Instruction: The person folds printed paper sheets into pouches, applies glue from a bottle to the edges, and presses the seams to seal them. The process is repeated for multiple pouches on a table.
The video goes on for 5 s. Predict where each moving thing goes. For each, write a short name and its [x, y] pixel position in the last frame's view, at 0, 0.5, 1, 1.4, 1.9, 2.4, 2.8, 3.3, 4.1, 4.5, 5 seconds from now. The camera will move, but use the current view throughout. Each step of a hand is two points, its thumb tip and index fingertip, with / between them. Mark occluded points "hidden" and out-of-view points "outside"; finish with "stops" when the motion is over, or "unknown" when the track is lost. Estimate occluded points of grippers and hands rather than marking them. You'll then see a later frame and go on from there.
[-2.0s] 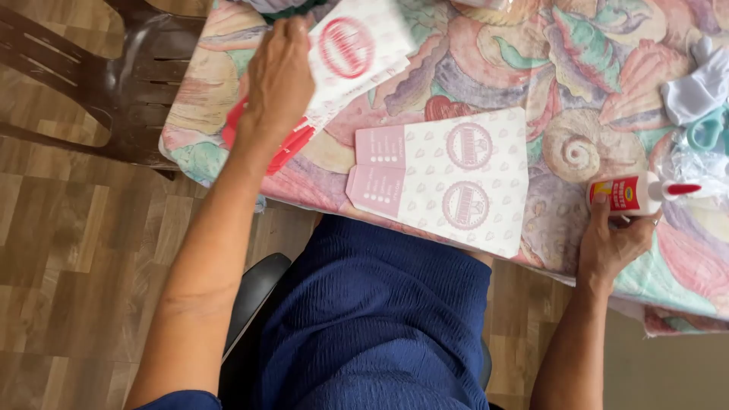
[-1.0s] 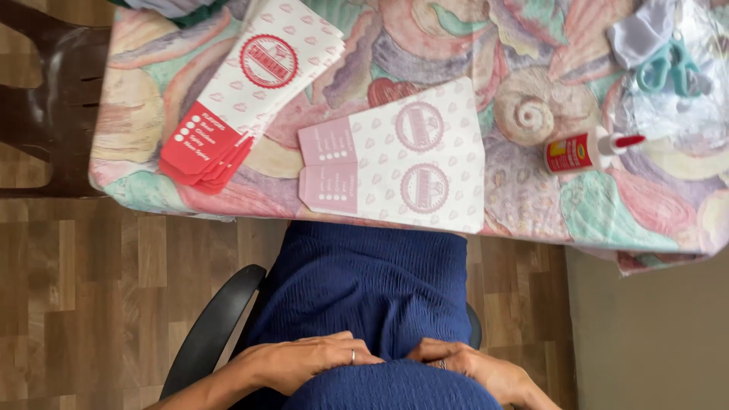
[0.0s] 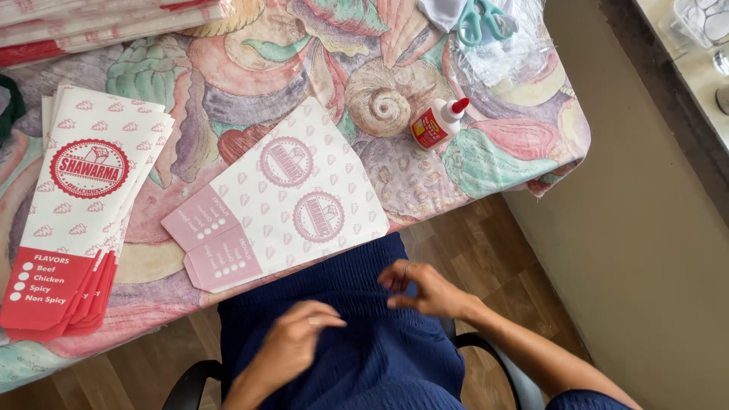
left hand: [333, 335]/[351, 337] [409, 390]/[416, 387] [410, 385]/[418, 383] [433, 328]/[424, 333] unknown
right hand: [386, 305]/[380, 285] [380, 288]/[379, 279] [376, 288]/[378, 279] [377, 287]/[378, 277] [377, 290]/[379, 280] [376, 288]/[379, 279] [377, 291]/[378, 282] [375, 291]/[376, 284] [362, 246]/[359, 237] [360, 240]/[359, 237] [326, 257]/[324, 246]

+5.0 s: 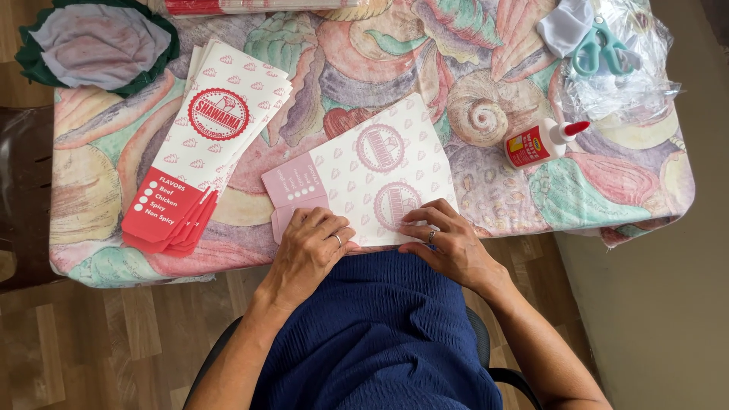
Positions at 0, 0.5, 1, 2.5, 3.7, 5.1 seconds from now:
left hand: [358, 240]/[352, 233] [358, 241]/[352, 234] [357, 238]/[356, 233] [359, 247]/[351, 236] [356, 243]/[345, 244] [303, 240]/[300, 243]
right hand: [401, 243]/[402, 232] [399, 243]/[402, 232] [397, 245]/[401, 237] [381, 242]/[385, 233] [384, 233]/[386, 232] [369, 240]/[366, 240]

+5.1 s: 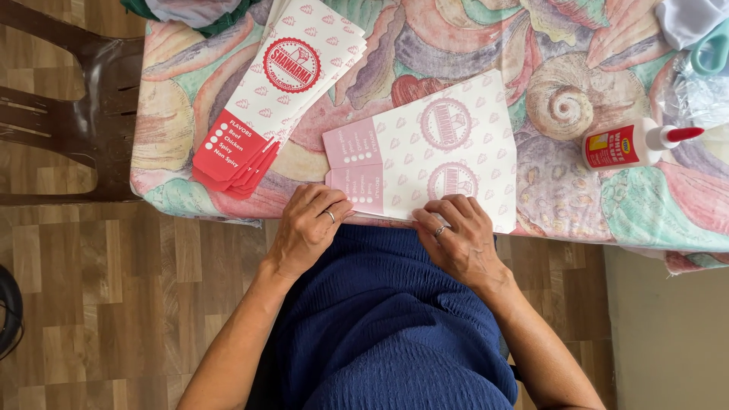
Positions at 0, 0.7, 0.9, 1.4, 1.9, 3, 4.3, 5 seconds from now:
left hand: [352, 205]/[348, 208] [344, 206]/[337, 206] [343, 201]/[333, 203] [346, 194]/[330, 202] [347, 199]/[366, 205] [382, 256]/[409, 209] [370, 222]/[447, 207] [377, 228]/[444, 208]
right hand: [416, 217]/[414, 216] [392, 211]/[394, 214] [392, 209]/[396, 213] [393, 201]/[400, 205] [394, 204]/[403, 204] [433, 212]/[442, 209] [486, 216]/[493, 217] [552, 199]/[573, 192]

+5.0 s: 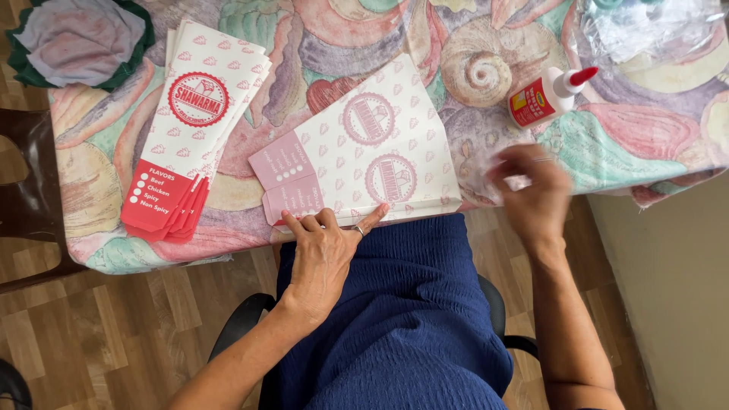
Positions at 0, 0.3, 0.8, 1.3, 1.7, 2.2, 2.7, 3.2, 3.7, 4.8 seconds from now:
white glue bottle with red cap: [544, 97] [539, 103] [477, 198] [454, 207] [460, 211] [415, 216] [359, 216] [315, 222] [330, 231] [204, 218]
left hand: [326, 238]/[383, 203] [330, 233]/[391, 206] [331, 233]/[387, 202] [333, 233]/[386, 200] [337, 233]/[386, 201] [332, 234]/[383, 198] [320, 240]/[329, 214] [332, 231]/[288, 199] [340, 216]/[315, 201] [232, 197]/[183, 198]
right hand: [487, 169]/[502, 157] [506, 116]/[558, 92] [451, 206]/[478, 191] [432, 211]/[453, 200] [437, 215]/[458, 202] [403, 218]/[420, 201] [348, 221]/[357, 203] [308, 224]/[311, 206] [359, 229]/[354, 220] [362, 224]/[357, 216]

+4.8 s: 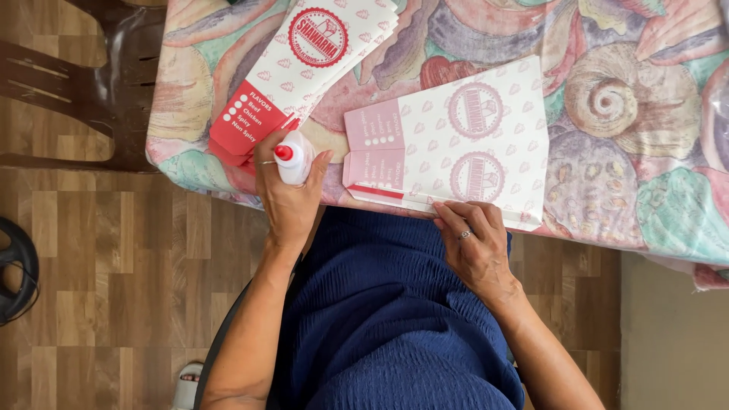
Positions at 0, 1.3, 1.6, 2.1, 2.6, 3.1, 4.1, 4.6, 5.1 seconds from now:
printed paper pouch sheet: [450, 147] [455, 132] [453, 134] [453, 137] [452, 166] stops
left hand: [325, 148]/[281, 133] [433, 220]/[426, 194] [437, 216]/[424, 180] [437, 216]/[422, 182] [436, 215]/[425, 184] [403, 182]/[403, 179] [395, 175]/[391, 179] [402, 173]/[401, 174] [403, 174]/[404, 177]
right hand: [439, 216]/[439, 206] [446, 194]/[449, 200] [460, 127]/[460, 134] [454, 67]/[460, 74] [444, 190]/[443, 194] [441, 186]/[444, 191] [505, 212]/[504, 209] [514, 211]/[511, 210] [514, 211]/[515, 207]

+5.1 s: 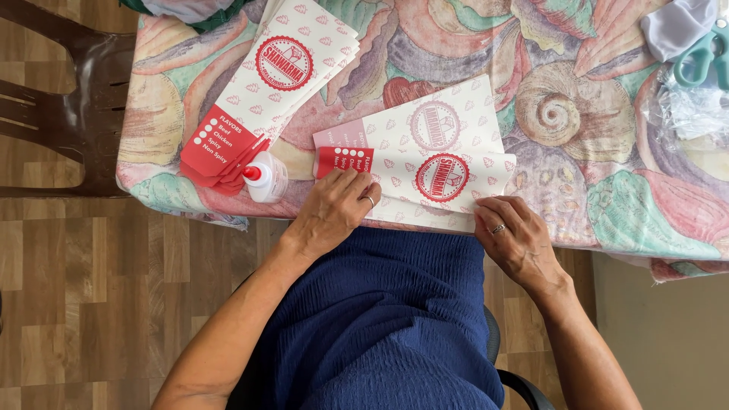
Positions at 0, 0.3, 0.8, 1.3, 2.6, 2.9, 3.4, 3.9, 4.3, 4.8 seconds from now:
white glue bottle with red cap: [263, 178] [263, 178] [263, 178] [263, 178] [353, 136] [490, 142] [322, 134] [527, 151] [309, 145] [547, 147]
left hand: [370, 186]/[371, 190] [377, 189]/[376, 190] [400, 212]/[394, 198] [391, 214]/[410, 192] [385, 211]/[411, 191] stops
right hand: [475, 217]/[476, 213] [480, 220]/[475, 218] [475, 223]/[466, 217] [416, 197]/[420, 185] [343, 157]/[335, 134] [472, 162]/[463, 134] [325, 159]/[315, 133] [503, 167]/[502, 140] [316, 169]/[300, 137] [529, 165]/[531, 136]

